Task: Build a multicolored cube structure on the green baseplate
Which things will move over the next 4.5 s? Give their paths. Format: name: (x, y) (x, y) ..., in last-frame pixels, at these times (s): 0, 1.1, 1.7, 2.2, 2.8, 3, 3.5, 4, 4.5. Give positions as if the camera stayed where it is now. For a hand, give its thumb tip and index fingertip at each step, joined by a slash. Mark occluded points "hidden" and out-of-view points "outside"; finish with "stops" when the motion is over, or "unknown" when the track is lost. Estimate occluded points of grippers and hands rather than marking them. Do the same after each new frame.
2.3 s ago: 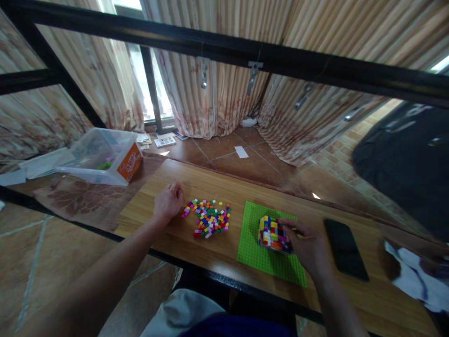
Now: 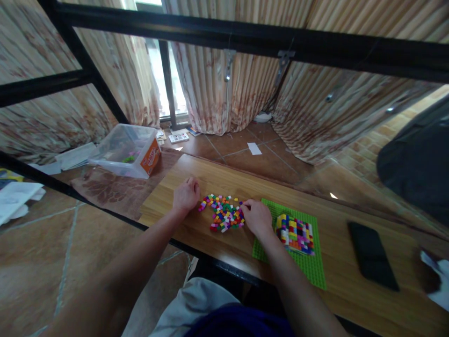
small yellow brick: hidden (246, 220) (285, 222) (301, 220) (302, 219) (302, 218) hidden hidden hidden
right hand: (243, 205)/(241, 209) (249, 223)/(242, 220) (290, 225)/(279, 222) (308, 224)/(298, 222) (305, 223)/(298, 219) (304, 223)/(298, 217) (308, 224)/(304, 218) (244, 232)/(239, 229) (245, 230)/(238, 226)

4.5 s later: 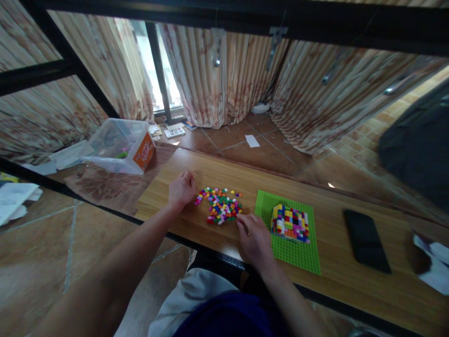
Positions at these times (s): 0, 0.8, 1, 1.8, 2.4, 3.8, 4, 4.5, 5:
small orange brick: (237, 216) (303, 214) (302, 214) (303, 216) hidden hidden hidden hidden hidden
small pink brick: hidden hidden hidden hidden hidden hidden (238, 213) (248, 220) (292, 221)
right hand: (241, 222)/(234, 218) (304, 216)/(299, 214) (304, 217)/(299, 215) (303, 218)/(303, 214) (317, 215)/(318, 213) (245, 217)/(240, 213) (240, 216)/(235, 216) (252, 224)/(246, 223) (295, 229)/(288, 222)

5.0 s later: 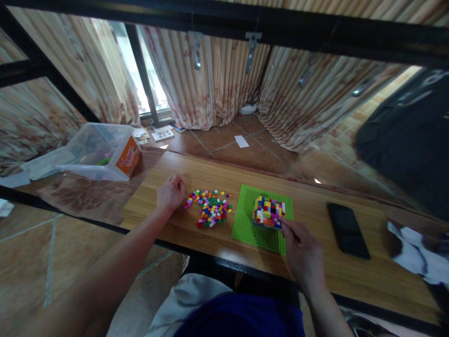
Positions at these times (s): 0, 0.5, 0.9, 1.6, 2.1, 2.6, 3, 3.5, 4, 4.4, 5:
small pink brick: (280, 219) (273, 217) (272, 215) (273, 216) (273, 216) hidden hidden hidden hidden hidden hidden
small magenta brick: hidden hidden hidden hidden hidden hidden (228, 210) (237, 218) (276, 217) (274, 217) (272, 216)
right hand: (283, 226)/(277, 220) (274, 220)/(272, 219) (273, 219)/(270, 216) (275, 214)/(277, 216) (274, 215)/(275, 216) (243, 220)/(238, 219) (231, 213)/(227, 211) (241, 223)/(235, 220) (279, 223)/(277, 221) (275, 221)/(273, 219) (275, 216)/(280, 212)

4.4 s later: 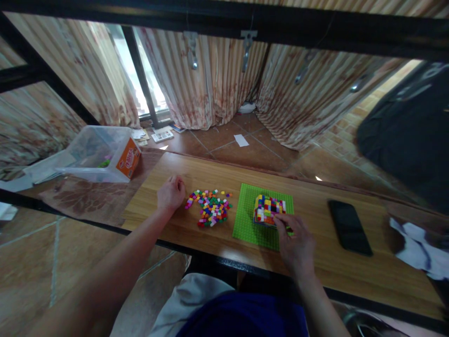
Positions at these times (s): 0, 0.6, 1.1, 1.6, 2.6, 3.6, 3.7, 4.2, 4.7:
small white brick: hidden hidden hidden hidden (249, 224) (278, 218) (281, 217) (280, 211) (283, 214)
right hand: (276, 219)/(274, 217) (275, 214)/(280, 210) (277, 215)/(281, 210) (249, 222)/(243, 218) (248, 228)/(243, 223) (278, 218)/(280, 216) (281, 218)/(282, 216) (281, 214)/(283, 212) (284, 215)/(287, 210)

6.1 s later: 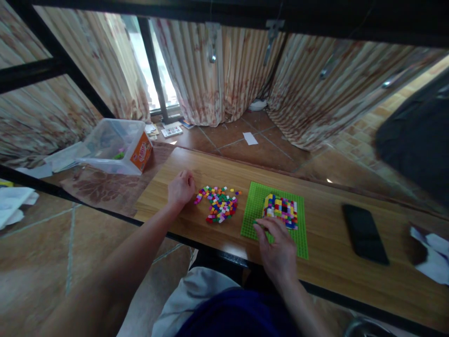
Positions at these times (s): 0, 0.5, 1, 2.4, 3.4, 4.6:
small dark brick: (255, 222) (294, 220) (294, 217) (293, 214) hidden hidden
right hand: (258, 226)/(255, 223) (296, 223)/(293, 221) (293, 221)/(292, 218) (292, 213)/(295, 212) (226, 223)/(224, 220) (240, 225)/(237, 226)

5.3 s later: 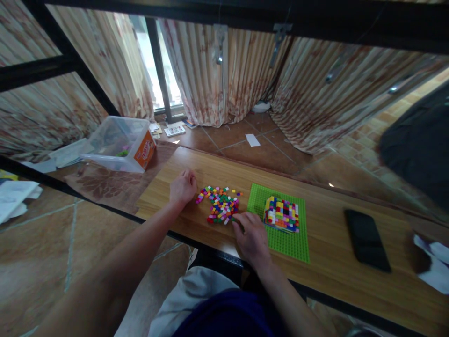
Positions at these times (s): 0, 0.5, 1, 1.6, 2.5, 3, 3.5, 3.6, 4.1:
small green brick: (234, 218) (241, 217) (308, 204) (286, 200) (288, 201) (289, 202) (289, 201) (289, 201) hidden
right hand: (236, 222)/(231, 218) (244, 221)/(239, 220) (311, 206)/(302, 203) (295, 205)/(281, 203) (295, 205)/(285, 203) (295, 205)/(286, 203) (295, 205)/(287, 203) (295, 205)/(287, 203) (305, 201)/(300, 200)

